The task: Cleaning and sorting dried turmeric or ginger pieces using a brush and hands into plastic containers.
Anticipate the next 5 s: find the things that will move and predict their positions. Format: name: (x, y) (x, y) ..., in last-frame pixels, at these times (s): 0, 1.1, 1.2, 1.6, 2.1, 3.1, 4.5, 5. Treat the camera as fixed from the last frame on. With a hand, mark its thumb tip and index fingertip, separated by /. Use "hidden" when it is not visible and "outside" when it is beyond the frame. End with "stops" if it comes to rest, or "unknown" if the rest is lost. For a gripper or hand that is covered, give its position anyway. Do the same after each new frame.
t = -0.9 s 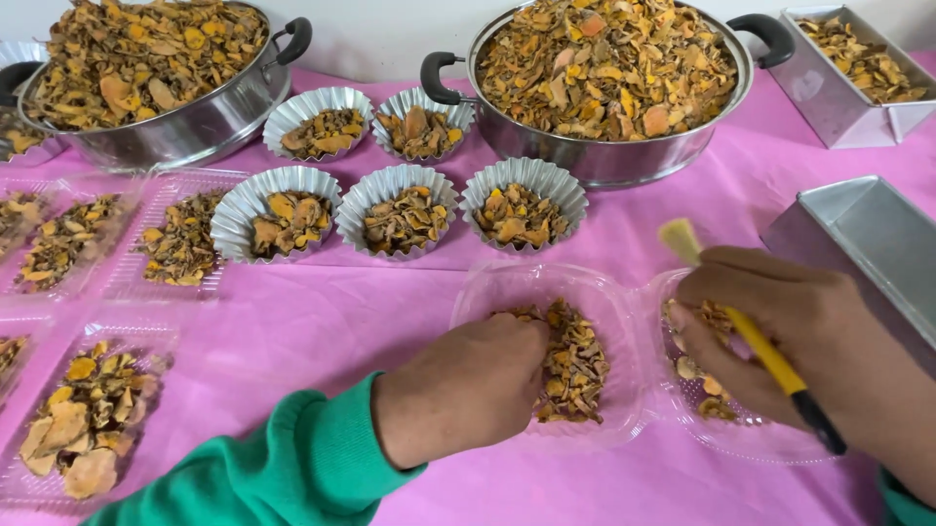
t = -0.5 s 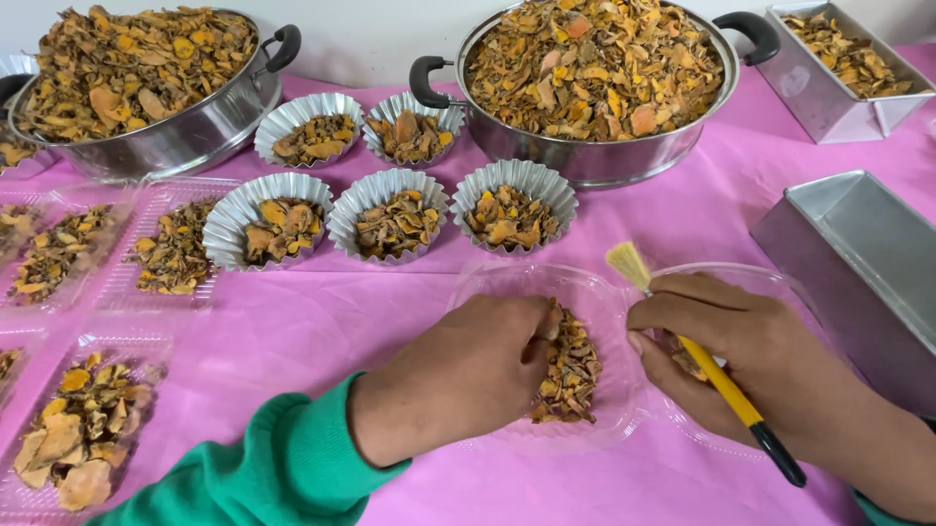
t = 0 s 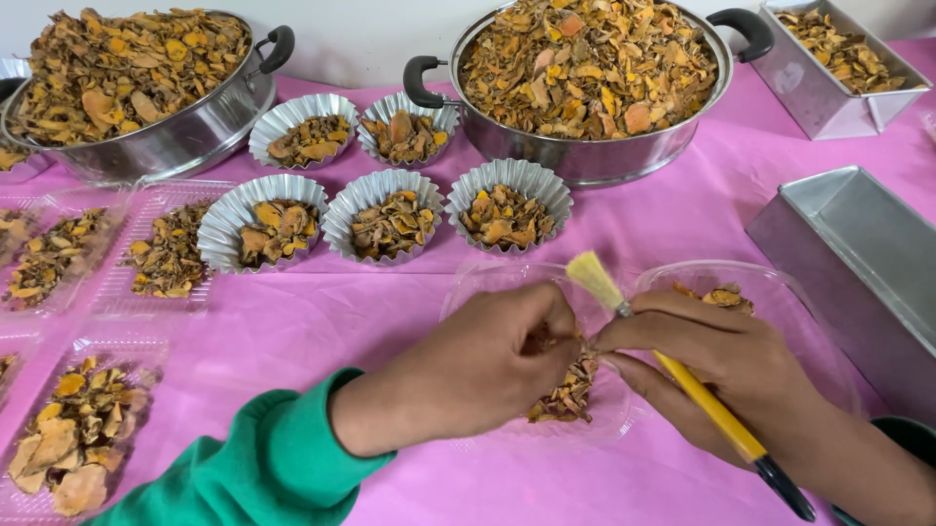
yellow-handled brush: (690, 384) (705, 426) (731, 426) (725, 384) (785, 305) (702, 356) (696, 400) (737, 384)
small dried turmeric sliver: (588, 348) (569, 306) (571, 306) (586, 315) hidden hidden hidden hidden
left hand: (568, 346)/(559, 360) (569, 310)/(584, 325) (567, 309)/(568, 332) (579, 309)/(574, 337) (458, 334)/(488, 339) (524, 337)/(524, 337) (549, 308)/(560, 333) (539, 299)/(519, 326)
right hand: (604, 360)/(605, 351) (652, 384)/(633, 361) (669, 383)/(650, 363) (651, 334)/(631, 304) (707, 266)/(735, 303) (634, 317)/(644, 329) (633, 374)/(635, 321) (654, 351)/(651, 324)

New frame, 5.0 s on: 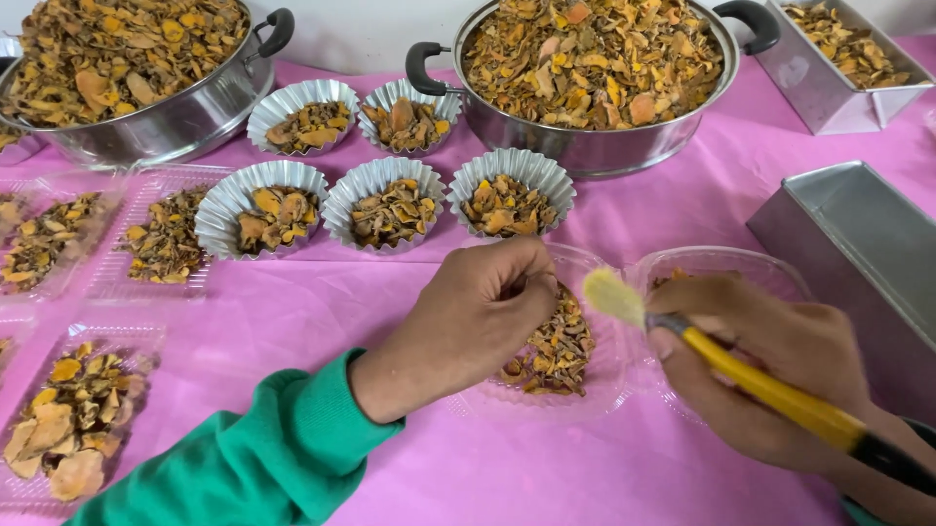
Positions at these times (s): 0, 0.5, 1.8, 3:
yellow-handled brush: (743, 376) (746, 372) (764, 283) (670, 322)
left hand: (545, 289)/(526, 315) (542, 290)/(524, 314) (557, 320)/(542, 333) (519, 333)/(539, 301)
right hand: (660, 342)/(658, 315) (661, 329)/(659, 293) (700, 246)/(701, 269) (629, 313)/(605, 302)

